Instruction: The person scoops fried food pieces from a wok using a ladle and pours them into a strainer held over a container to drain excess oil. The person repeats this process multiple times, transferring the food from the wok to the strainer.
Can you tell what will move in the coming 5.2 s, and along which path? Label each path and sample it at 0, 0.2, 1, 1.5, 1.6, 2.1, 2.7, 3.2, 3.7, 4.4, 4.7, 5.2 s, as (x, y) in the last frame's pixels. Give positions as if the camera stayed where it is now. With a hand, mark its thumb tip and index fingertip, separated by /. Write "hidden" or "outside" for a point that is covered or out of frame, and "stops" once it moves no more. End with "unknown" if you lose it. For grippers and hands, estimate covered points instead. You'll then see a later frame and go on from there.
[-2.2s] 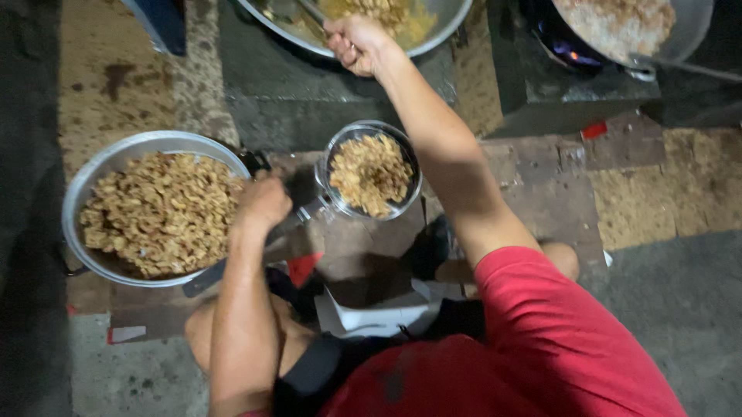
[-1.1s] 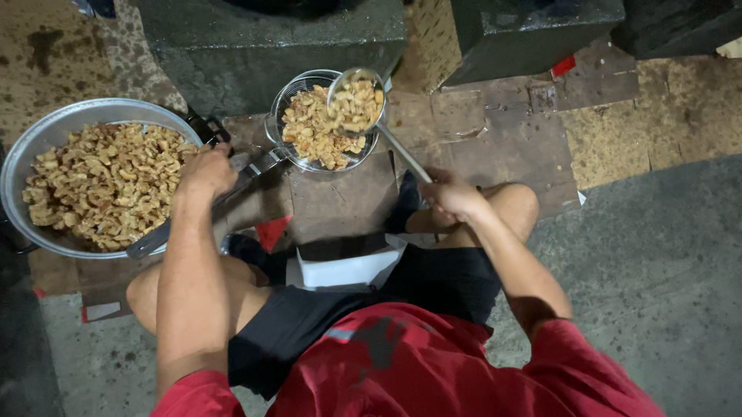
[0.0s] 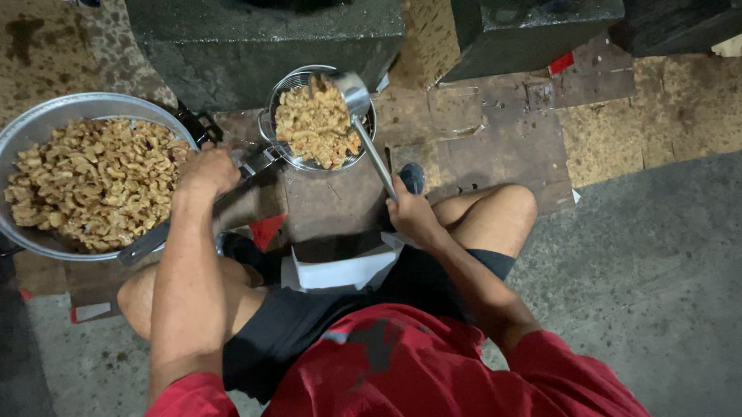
steel ladle: (357, 118) (346, 116) (371, 90) (378, 90) (376, 86) outside hidden hidden outside stops
left hand: (226, 170)/(225, 150) (247, 157)/(248, 127) (255, 146)/(252, 116) (249, 152)/(245, 123) (249, 149)/(245, 120) (250, 146)/(241, 113) (236, 127)/(228, 132) (233, 160)/(219, 139) (224, 216)/(186, 180) (222, 230)/(204, 223) (221, 231)/(203, 227) (219, 234)/(204, 230)
right hand: (388, 200)/(393, 173) (387, 201)/(390, 174) (404, 182)/(410, 154) (403, 172)/(407, 147) (405, 178)/(404, 157) (423, 119)/(418, 102) outside/(348, 3) (327, 114)/(333, 101) (265, 156)/(259, 183) (238, 183)/(236, 186) stops

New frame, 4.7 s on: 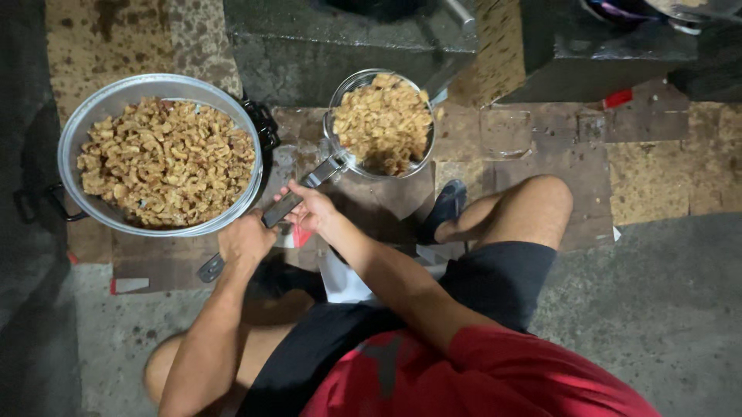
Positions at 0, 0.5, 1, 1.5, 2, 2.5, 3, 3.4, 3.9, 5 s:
long-handled wire strainer: (373, 131) (377, 129) (375, 126) (372, 129) (370, 131) (370, 129) (373, 125) (370, 131) (370, 125) (310, 124)
left hand: (279, 228)/(262, 222) (277, 231)/(262, 225) (276, 232)/(261, 224) (276, 232)/(261, 224) (273, 231)/(260, 221) (271, 231)/(259, 222) (274, 233)/(262, 221) (275, 233)/(260, 223) (274, 231)/(261, 222) (247, 290)/(230, 287)
right hand: (293, 182)/(289, 185) (293, 184)/(291, 188) (293, 182)/(290, 188) (289, 183)/(287, 188) (288, 181)/(287, 186) (287, 180)/(285, 187) (285, 181)/(281, 191) (287, 182)/(284, 191) (285, 180)/(281, 191) (248, 223)/(242, 224)

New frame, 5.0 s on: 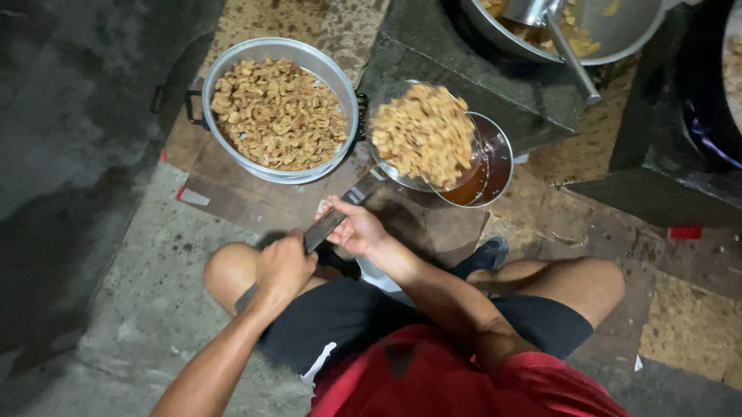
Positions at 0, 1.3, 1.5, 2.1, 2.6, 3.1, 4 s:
long-handled wire strainer: (414, 144) (379, 108) (453, 135) (480, 185) (479, 179) (468, 179) (525, 205)
single fried food piece: hidden hidden hidden (497, 187) (497, 187) (486, 193) (460, 143)
left hand: (313, 255)/(300, 246) (301, 251)/(286, 259) (332, 253)/(314, 245) (325, 214)/(319, 196) (331, 208)/(331, 189) (362, 217)/(357, 201) (388, 197)/(391, 188)
right hand: (337, 200)/(331, 199) (300, 191)/(293, 191) (349, 199)/(332, 201) (476, 251)/(474, 257) (516, 203)/(520, 202) (517, 187)/(522, 183) (518, 148)/(499, 149)

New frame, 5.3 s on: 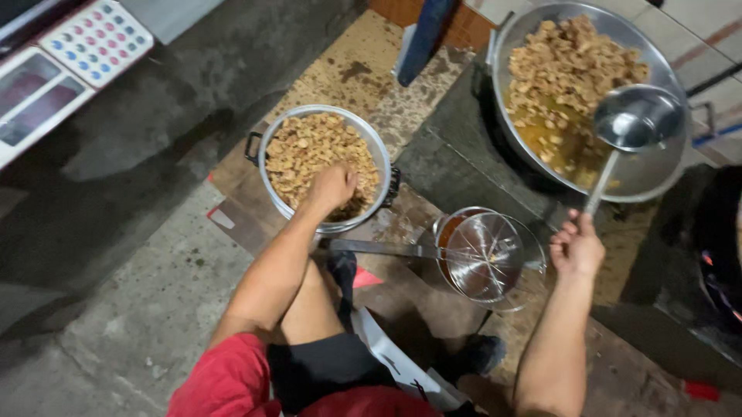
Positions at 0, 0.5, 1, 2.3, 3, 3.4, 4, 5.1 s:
steel ladle: (620, 145) (627, 155) (628, 167) (599, 187) (583, 186) (568, 204) (636, 165) (630, 153)
pink and black pot holder: hidden outside hidden (494, 131) (496, 146) (481, 164) (517, 141) hidden
wok of fried pieces in yellow oil: (586, 102) (586, 102) (586, 102) (586, 102) (596, 91) (581, 114) (597, 108) (563, 158)
left hand: (354, 173)/(347, 177) outside (303, 7)/(300, 5) (496, 150)/(498, 141) (508, 155)/(511, 144) (506, 160)/(518, 147) (502, 158)/(506, 154) (303, 55)/(304, 57)
right hand: (591, 214)/(575, 217) (575, 235)/(568, 234) (571, 254)/(565, 254) (564, 257)/(558, 264) (550, 253)/(545, 257) (546, 260)/(537, 264) (586, 245)/(574, 240) (601, 238)/(586, 227)

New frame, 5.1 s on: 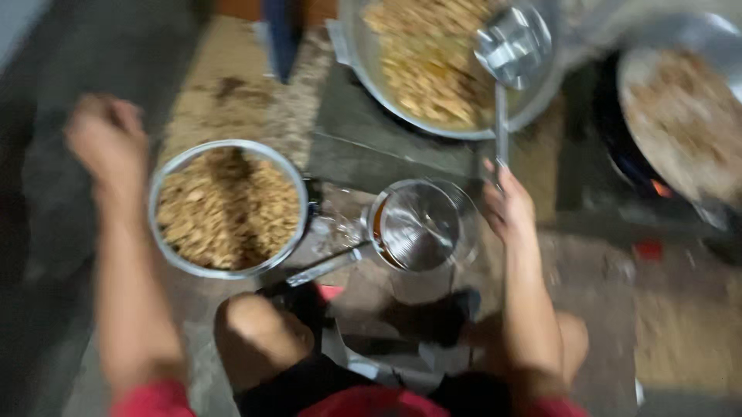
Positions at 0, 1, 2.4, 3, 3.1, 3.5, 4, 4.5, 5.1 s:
steel ladle: (502, 79) (509, 64) (477, 192) (451, 233) (456, 226) (475, 226) (534, 96) (437, 74) (409, 60)
left hand: (133, 120)/(136, 121) (282, 296)/(283, 274) (257, 257)/(257, 245) (258, 264)/(259, 254) stops
right hand: (505, 172)/(490, 166) (504, 125)/(511, 119) (504, 275)/(489, 268) (459, 308)/(469, 293) (460, 310)/(471, 294) (498, 319)/(491, 317) (510, 123)/(518, 132) (439, 114)/(443, 121) (431, 95)/(424, 106)

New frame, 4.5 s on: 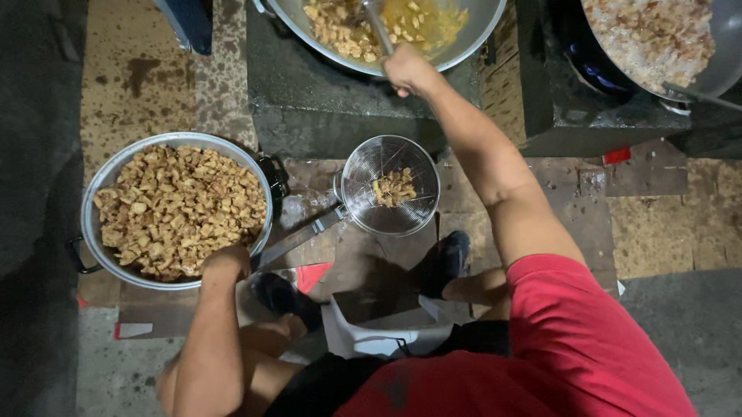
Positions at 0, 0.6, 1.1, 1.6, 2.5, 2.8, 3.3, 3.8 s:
steel ladle: (371, 14) (336, 3) (429, 101) (434, 190) (448, 78) (469, 16) (402, 44) (368, 32)
right hand: (386, 60)/(391, 67) (371, 40)/(367, 55) (484, 176)/(464, 175) (449, 259)/(452, 252) (491, 169)/(478, 173) (466, 46)/(477, 36) (412, 82)/(418, 96) (412, 65)/(403, 83)

